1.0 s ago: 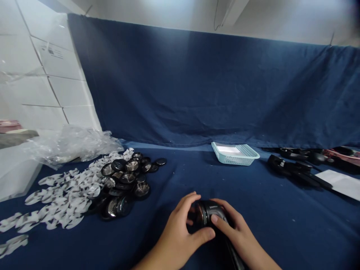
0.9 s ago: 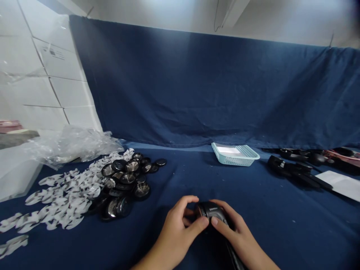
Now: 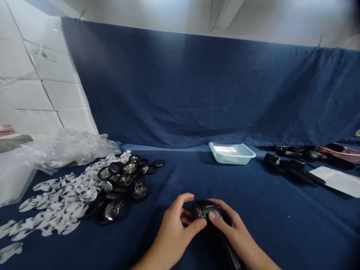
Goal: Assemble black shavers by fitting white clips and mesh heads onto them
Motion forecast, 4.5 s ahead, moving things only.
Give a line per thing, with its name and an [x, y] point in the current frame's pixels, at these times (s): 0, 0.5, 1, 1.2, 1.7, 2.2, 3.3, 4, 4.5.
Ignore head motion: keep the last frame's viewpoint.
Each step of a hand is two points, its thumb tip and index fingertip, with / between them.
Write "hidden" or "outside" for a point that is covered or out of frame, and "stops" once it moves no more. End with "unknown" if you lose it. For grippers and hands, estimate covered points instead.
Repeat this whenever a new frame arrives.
black shaver with round mesh head: [216, 221] [216, 221] [215, 227] [219, 238] [216, 248] [220, 255] [208, 204] [205, 214] [200, 212]
left hand: [203, 221]/[196, 199] [206, 224]/[199, 204] [205, 220]/[200, 195] [216, 241]/[204, 201] outside/[211, 222] outside/[216, 229] [203, 219]/[202, 223] [203, 222]/[199, 219] [194, 203]/[198, 212]
right hand: [210, 211]/[206, 203] [210, 212]/[205, 203] [213, 204]/[203, 202] [209, 205]/[192, 229] [204, 225]/[192, 225] [210, 227]/[195, 233] [214, 190]/[205, 184] [205, 198]/[208, 186] [209, 197]/[213, 186]

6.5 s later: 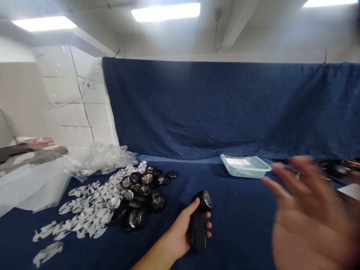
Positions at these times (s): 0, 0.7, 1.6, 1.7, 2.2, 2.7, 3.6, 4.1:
left hand: [198, 197]/[209, 212] [201, 198]/[211, 210] [197, 197]/[218, 226] [196, 196]/[218, 227] [198, 197]/[217, 226] [198, 197]/[217, 225] [195, 197]/[218, 220] [196, 196]/[218, 219]

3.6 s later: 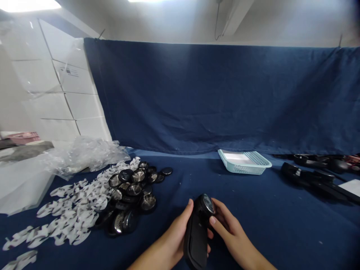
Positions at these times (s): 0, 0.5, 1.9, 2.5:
left hand: [190, 199]/[214, 224] [190, 198]/[214, 223] [195, 202]/[212, 235] [195, 202]/[213, 230]

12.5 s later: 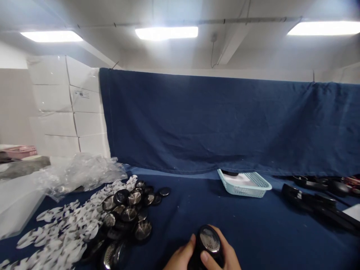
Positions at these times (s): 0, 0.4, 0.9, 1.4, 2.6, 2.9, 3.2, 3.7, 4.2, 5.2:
black shaver with round mesh head: [205, 251] [204, 251] [204, 251] [204, 249] [203, 231] [206, 243] [207, 244] [210, 243] [206, 238] [203, 240]
left hand: [198, 235]/[208, 251] [198, 231]/[212, 239] [197, 232]/[216, 241] [195, 233]/[214, 245] [200, 248]/[188, 219] [202, 268]/[194, 223] [202, 269]/[196, 228] [200, 268]/[200, 230] [180, 241]/[193, 227] [194, 259]/[194, 231]

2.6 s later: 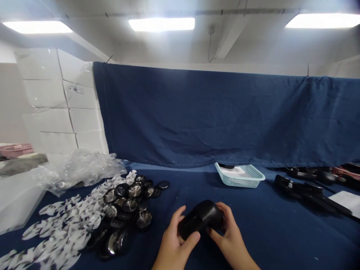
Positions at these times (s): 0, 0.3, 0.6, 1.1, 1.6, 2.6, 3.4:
black shaver with round mesh head: [200, 218] [203, 229] [204, 229] [206, 228] [203, 223] [200, 225] [205, 238]
left hand: [197, 232]/[186, 208] [199, 249]/[191, 211] [199, 250]/[194, 215] [197, 249]/[197, 216] [178, 227]/[190, 213] [191, 242]/[192, 217] [195, 259]/[201, 229]
right hand: [209, 227]/[215, 206] [213, 232]/[214, 204] [211, 232]/[214, 205] [214, 227]/[217, 204] [210, 231]/[217, 202] [206, 233]/[214, 200] [207, 253]/[207, 222]

